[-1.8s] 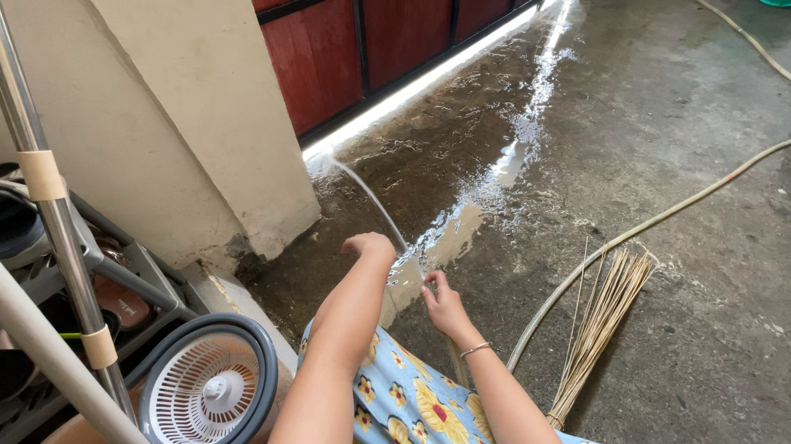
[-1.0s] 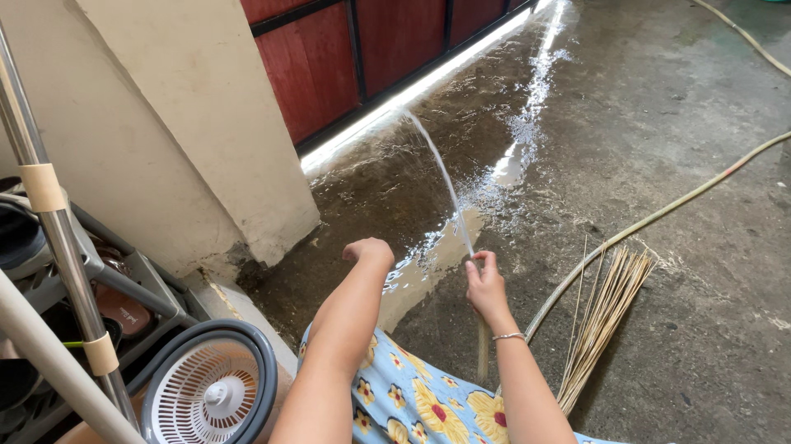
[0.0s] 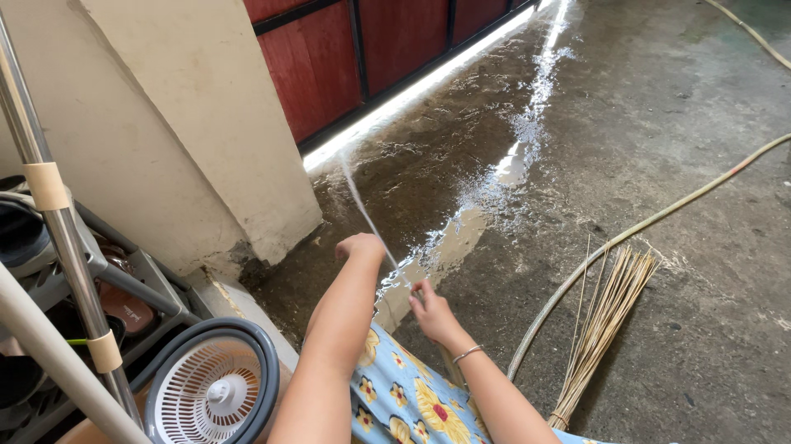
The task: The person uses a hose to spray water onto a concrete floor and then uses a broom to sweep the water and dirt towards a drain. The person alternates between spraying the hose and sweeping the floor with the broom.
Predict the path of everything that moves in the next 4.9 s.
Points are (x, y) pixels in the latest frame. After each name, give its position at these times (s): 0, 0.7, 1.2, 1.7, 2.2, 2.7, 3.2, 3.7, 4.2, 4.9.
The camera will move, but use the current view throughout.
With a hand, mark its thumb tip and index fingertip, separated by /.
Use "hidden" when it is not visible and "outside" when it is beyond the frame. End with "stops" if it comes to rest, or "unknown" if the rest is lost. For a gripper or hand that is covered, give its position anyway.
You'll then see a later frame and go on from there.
left hand: (376, 253)/(368, 250) (375, 254)/(367, 250) (374, 256)/(367, 251) (373, 256)/(367, 251) (375, 256)/(366, 251) (375, 255)/(368, 250) (375, 255)/(368, 251) (374, 256)/(367, 251) (372, 257)/(365, 253) (420, 265)/(413, 255)
right hand: (410, 298)/(413, 293) (428, 285)/(434, 278) (457, 269)/(463, 266) (493, 254)/(500, 252) (466, 267)/(468, 265) (419, 295)/(422, 291) (418, 293)/(423, 289) (449, 272)/(455, 270) (496, 256)/(501, 256) (495, 256)/(501, 255)

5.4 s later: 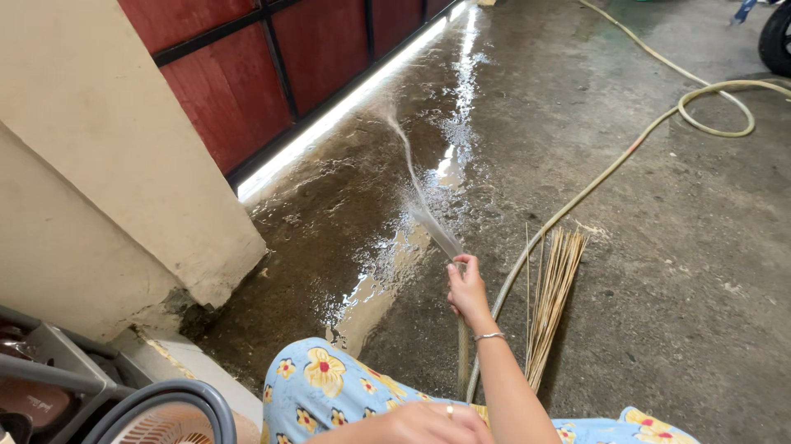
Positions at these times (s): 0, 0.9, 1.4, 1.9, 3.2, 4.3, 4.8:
beige garden hose: (550, 223) (554, 209) (551, 213) (544, 219) (548, 220) (552, 218) (564, 208)
left hand: (437, 390)/(446, 369) (454, 330)/(467, 310) (410, 231)/(415, 227) (409, 258)/(407, 248) (410, 266)/(408, 252) (411, 265)/(410, 251) (468, 283)/(475, 299)
right hand: (451, 266)/(455, 261) (447, 266)/(451, 260) (436, 270)/(441, 262) (426, 281)/(431, 273) (422, 281)/(427, 275) (429, 276)/(436, 271) (481, 249)/(488, 246)

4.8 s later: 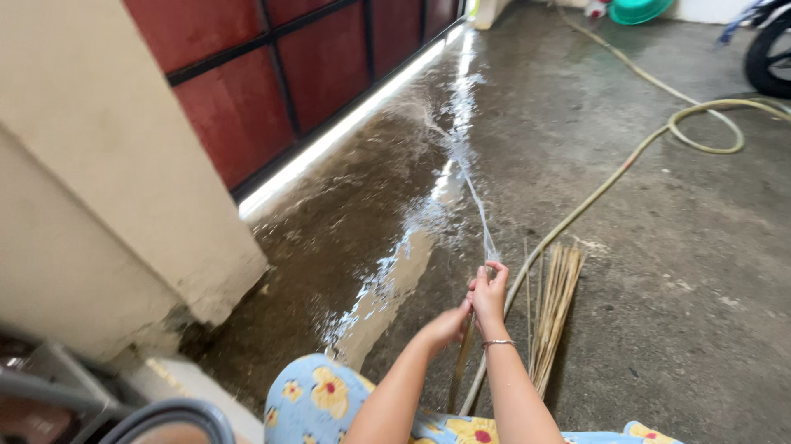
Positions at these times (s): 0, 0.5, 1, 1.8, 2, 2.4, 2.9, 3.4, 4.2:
beige garden hose: (562, 226) (567, 228) (568, 231) (497, 270) (472, 289) (481, 262) (460, 282) (462, 288) (455, 298)
stick broom: (552, 318) (552, 318) (558, 329) (526, 270) (505, 280) (378, 275) (503, 244) (384, 275) (486, 253)
left hand: (468, 301)/(475, 317) (475, 299)/(474, 307) (472, 253)/(468, 229) (419, 253)/(413, 234) (393, 256)/(386, 237) (380, 243)/(372, 225) (362, 241)/(350, 229) (361, 244)/(348, 233) (372, 242)/(360, 229)
right hand: (481, 266)/(487, 263) (525, 300)/(546, 299) (544, 398)/(554, 398) (499, 317)/(512, 306) (476, 323)/(501, 310) (398, 332)/(403, 301) (484, 276)/(497, 261) (401, 319)/(403, 287) (468, 293)/(490, 267)

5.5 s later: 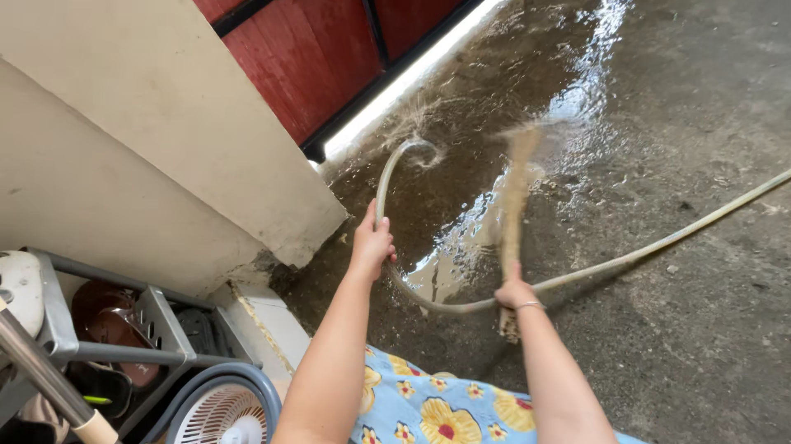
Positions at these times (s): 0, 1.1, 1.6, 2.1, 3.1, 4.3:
beige garden hose: (544, 285) (547, 291) (582, 275) (525, 290) (539, 315) (756, 214)
stick broom: (512, 232) (494, 238) (518, 230) (578, 223) (579, 289) outside
left hand: (386, 222)/(375, 202) (382, 221)/(372, 200) (399, 215)/(387, 194) (400, 215)/(389, 193) (472, 251)/(470, 226) (615, 291)/(615, 260)
right hand: (502, 294)/(520, 258) (503, 306)/(508, 269) (526, 293)/(532, 255) (549, 279)/(572, 249) (552, 355)/(588, 320) outside

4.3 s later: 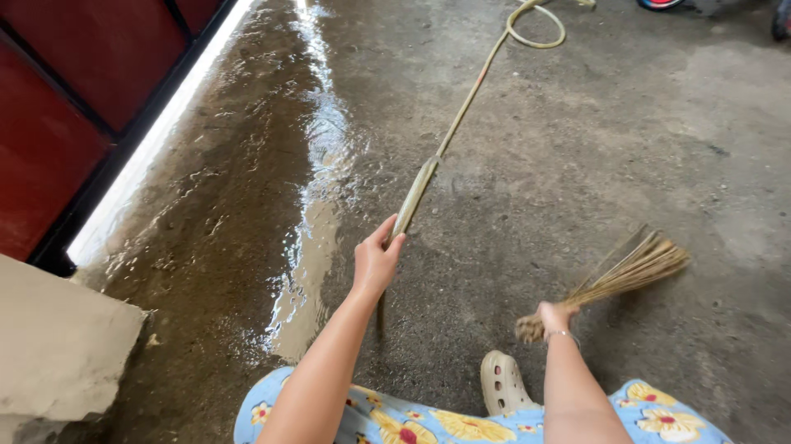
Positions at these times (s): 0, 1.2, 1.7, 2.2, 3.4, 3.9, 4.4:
beige garden hose: (442, 148) (389, 169) (385, 174) (368, 195) (392, 198) (393, 188) (396, 191)
stick broom: (599, 287) (495, 250) (545, 235) (426, 212) (349, 265) (352, 275) (347, 252)
left hand: (403, 236)/(393, 216) (332, 214)/(318, 197) (322, 210)/(306, 191) (330, 238)/(316, 220) (377, 270)/(370, 266) (369, 279)/(382, 292) (373, 259)/(380, 261)
right hand: (541, 305)/(582, 292) (511, 311)/(515, 274) (579, 301)/(577, 251) (422, 280)/(438, 245) (384, 307)/(370, 288) (371, 319)/(366, 318) (390, 278)/(386, 280)

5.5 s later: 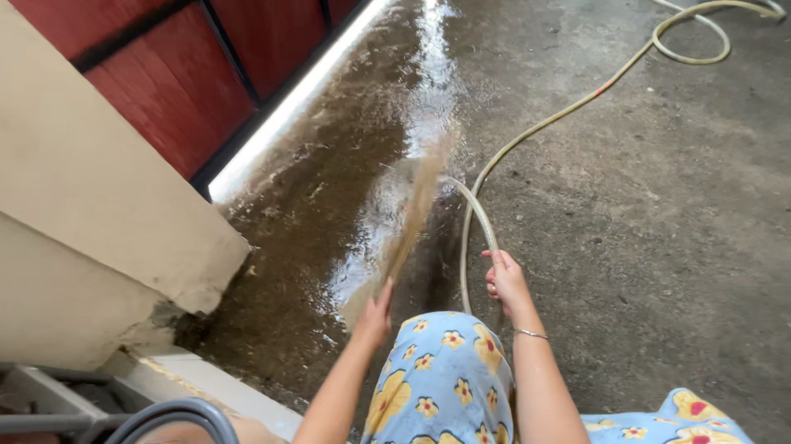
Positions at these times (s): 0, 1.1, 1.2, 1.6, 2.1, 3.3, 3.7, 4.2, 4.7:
beige garden hose: (480, 183) (503, 172) (505, 168) (505, 176) (487, 187) (491, 189) (474, 172) (479, 178) (481, 171)
stick broom: (408, 234) (434, 211) (439, 232) (301, 287) (403, 217) (384, 213) (417, 211) (270, 247) (432, 188)
left hand: (387, 310)/(389, 279) (417, 277)/(420, 250) (419, 287)/(423, 265) (314, 339)/(303, 318) (410, 277)/(387, 237) (382, 276)/(381, 238) (398, 253)/(413, 229) (294, 291)/(276, 268) (413, 252)/(420, 226)
right hand: (497, 253)/(483, 257) (538, 188)/(539, 171) (539, 193)/(541, 173) (549, 189)/(550, 169) (496, 198)/(495, 173) (505, 211)/(505, 190) (508, 205)/(509, 186) (517, 210)/(518, 191) (507, 207)/(508, 187)

